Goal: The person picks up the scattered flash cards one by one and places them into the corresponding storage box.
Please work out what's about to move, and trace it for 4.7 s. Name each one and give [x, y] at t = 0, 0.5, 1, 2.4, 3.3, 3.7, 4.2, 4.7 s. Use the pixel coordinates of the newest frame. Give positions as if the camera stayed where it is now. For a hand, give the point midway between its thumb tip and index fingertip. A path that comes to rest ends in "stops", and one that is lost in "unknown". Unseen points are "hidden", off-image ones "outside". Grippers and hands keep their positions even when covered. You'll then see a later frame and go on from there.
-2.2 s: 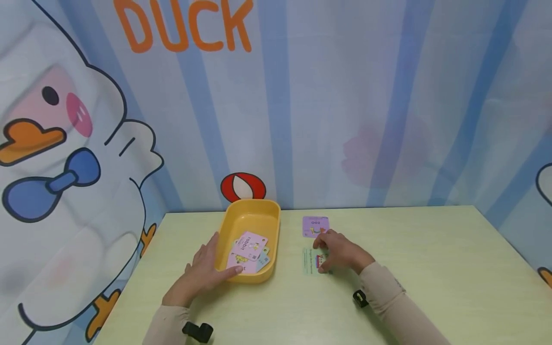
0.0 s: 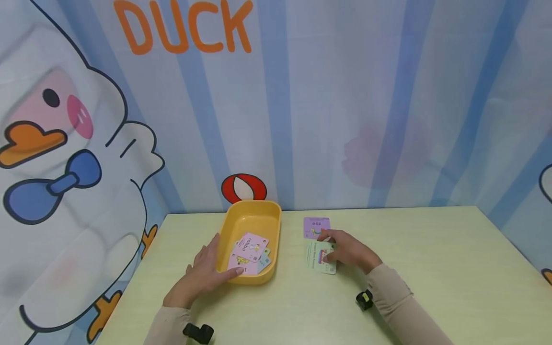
green flash card: [322, 257] [319, 254] [317, 250] [310, 236] [296, 233] [294, 232] [289, 231] [282, 232]
right hand: [317, 244] [315, 240] [313, 236] [308, 223] [296, 221] [295, 218] [289, 219] [282, 219]

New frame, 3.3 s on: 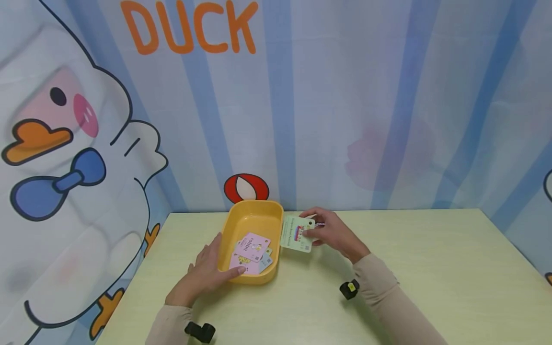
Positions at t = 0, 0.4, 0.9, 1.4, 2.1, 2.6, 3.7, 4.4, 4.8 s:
green flash card: [298, 234] [296, 233] [290, 232] [284, 232] [275, 233] [269, 233] [258, 237] [253, 241] [254, 241]
right hand: [298, 221] [297, 219] [291, 219] [284, 219] [277, 220] [271, 222] [262, 225] [259, 228] [260, 230]

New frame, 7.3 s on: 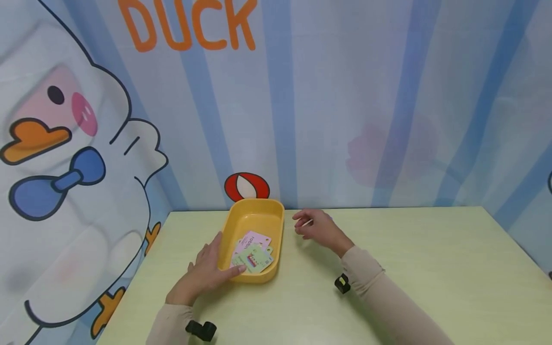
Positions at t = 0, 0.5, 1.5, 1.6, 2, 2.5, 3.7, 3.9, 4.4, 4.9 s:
right hand: [292, 221] [309, 218] [317, 220] stops

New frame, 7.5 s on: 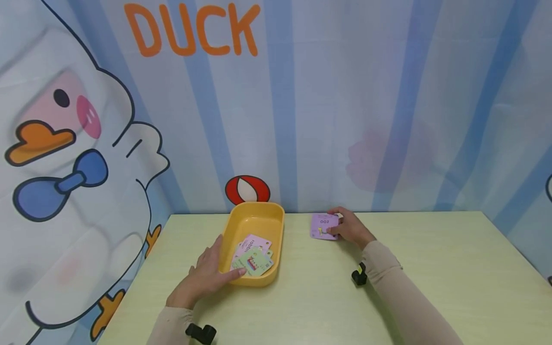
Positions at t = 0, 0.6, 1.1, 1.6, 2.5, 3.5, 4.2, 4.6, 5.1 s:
purple zoo flash card: [324, 226] [324, 227] [322, 224] [318, 220] [308, 218] [293, 224] [285, 228] [280, 231] [275, 234]
right hand: [323, 218] [324, 218] [321, 215] [318, 211] [309, 209] [295, 214] [287, 218] [283, 220] [278, 223]

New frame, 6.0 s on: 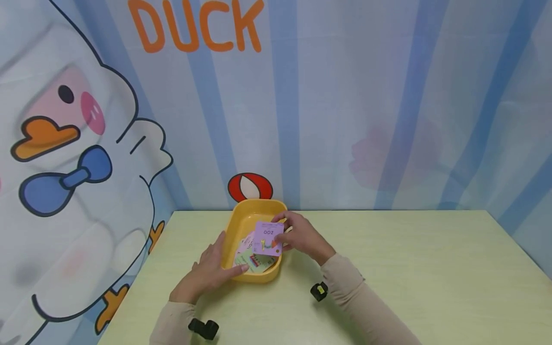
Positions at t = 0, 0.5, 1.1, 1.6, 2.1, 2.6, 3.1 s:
purple zoo flash card: [268, 239] [264, 241] [258, 242] [257, 245] [255, 245] [257, 252] [254, 260]
right hand: [273, 227] [269, 229] [264, 231] [263, 231] [263, 232] [265, 235] [271, 233]

